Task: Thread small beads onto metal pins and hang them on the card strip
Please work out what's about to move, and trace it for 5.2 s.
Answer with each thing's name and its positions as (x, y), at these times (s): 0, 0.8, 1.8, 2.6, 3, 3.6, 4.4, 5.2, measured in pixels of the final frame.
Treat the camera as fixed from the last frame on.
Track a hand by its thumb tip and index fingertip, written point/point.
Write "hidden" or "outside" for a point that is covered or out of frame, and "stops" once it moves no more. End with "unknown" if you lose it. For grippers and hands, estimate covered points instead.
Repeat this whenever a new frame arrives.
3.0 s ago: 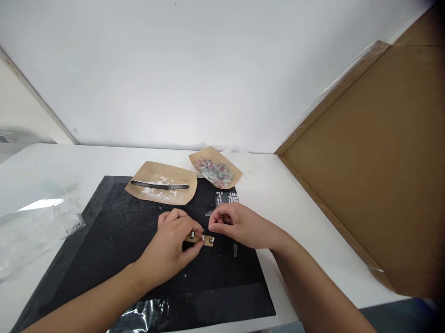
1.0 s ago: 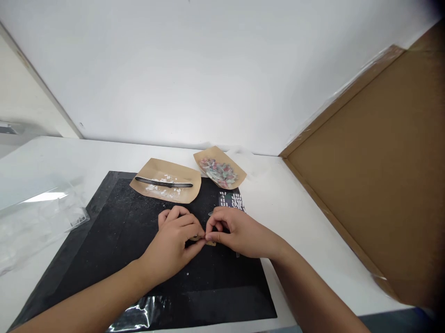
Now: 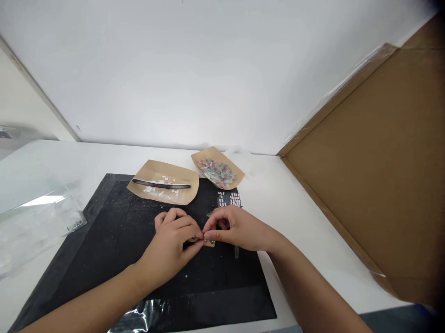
right hand: (205, 236)/(205, 237) (210, 239)/(213, 241) (206, 239)/(210, 241) (211, 237)/(214, 241) (209, 239)/(213, 243) (207, 238)/(209, 241) (207, 238)/(210, 241) (203, 241)/(207, 239)

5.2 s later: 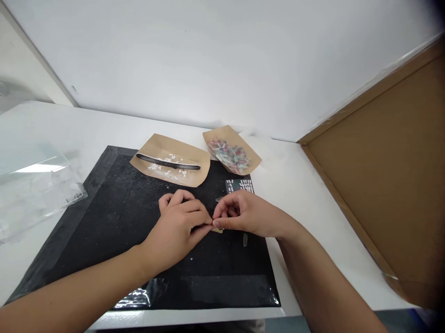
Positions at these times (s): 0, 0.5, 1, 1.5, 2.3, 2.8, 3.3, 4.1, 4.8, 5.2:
left hand: (213, 224)/(210, 228) (210, 223)/(210, 226) (211, 222)/(208, 219) (209, 221)/(214, 221) (205, 218)/(208, 218) (205, 215)/(207, 216) (200, 201)/(200, 200) (174, 169)/(173, 170) (166, 163)/(168, 156) (191, 192)/(199, 174)
right hand: (212, 227)/(215, 225) (220, 218)/(220, 222) (220, 225)/(218, 214) (220, 223)/(217, 219) (215, 225)/(213, 216) (216, 226)/(213, 217) (218, 225)/(214, 216) (223, 220)/(219, 212) (252, 188)/(250, 186) (256, 193)/(256, 196)

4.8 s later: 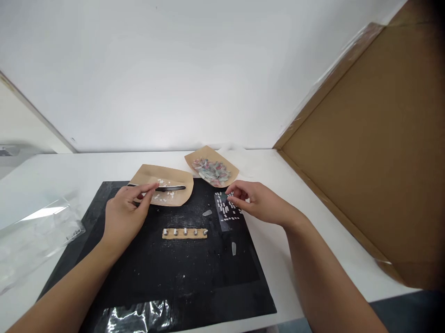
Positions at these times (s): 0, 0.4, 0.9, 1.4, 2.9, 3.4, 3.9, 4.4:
left hand: (153, 190)/(155, 183) (174, 211)/(178, 195) (186, 239)/(194, 223) (188, 240)/(194, 223) (187, 239)/(192, 226) (187, 240)/(192, 225) (191, 243)/(196, 226) (200, 239)/(205, 232)
right hand: (229, 199)/(229, 198) (235, 203)/(238, 206) (237, 214)/(236, 213) (237, 216)/(237, 216) (236, 217)/(240, 216) (235, 217)/(239, 215) (237, 212)/(240, 215) (237, 211)/(241, 214)

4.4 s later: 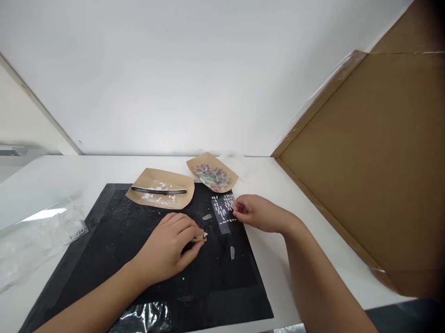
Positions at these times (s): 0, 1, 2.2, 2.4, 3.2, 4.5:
small white adhesive tab: (234, 205) (224, 223) (212, 234) (211, 236) (205, 241) (204, 239)
right hand: (236, 215)/(240, 219) (225, 223)/(231, 226) (214, 234)/(219, 235) (213, 236)/(216, 238) (209, 242)/(210, 243) (208, 241)/(208, 241)

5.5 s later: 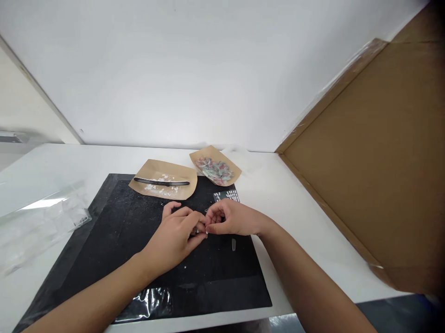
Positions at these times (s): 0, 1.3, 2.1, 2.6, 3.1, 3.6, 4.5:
left hand: (203, 231)/(206, 227) (207, 230)/(205, 236) (206, 229)/(205, 228) (204, 226)/(205, 227) (204, 226)/(205, 225) (165, 212)/(170, 218) (162, 223)/(165, 226)
right hand: (207, 232)/(207, 230) (206, 219)/(205, 224) (209, 244)/(206, 230) (203, 232)/(204, 224) (203, 232)/(203, 224) (209, 234)/(207, 225) (210, 234)/(207, 225)

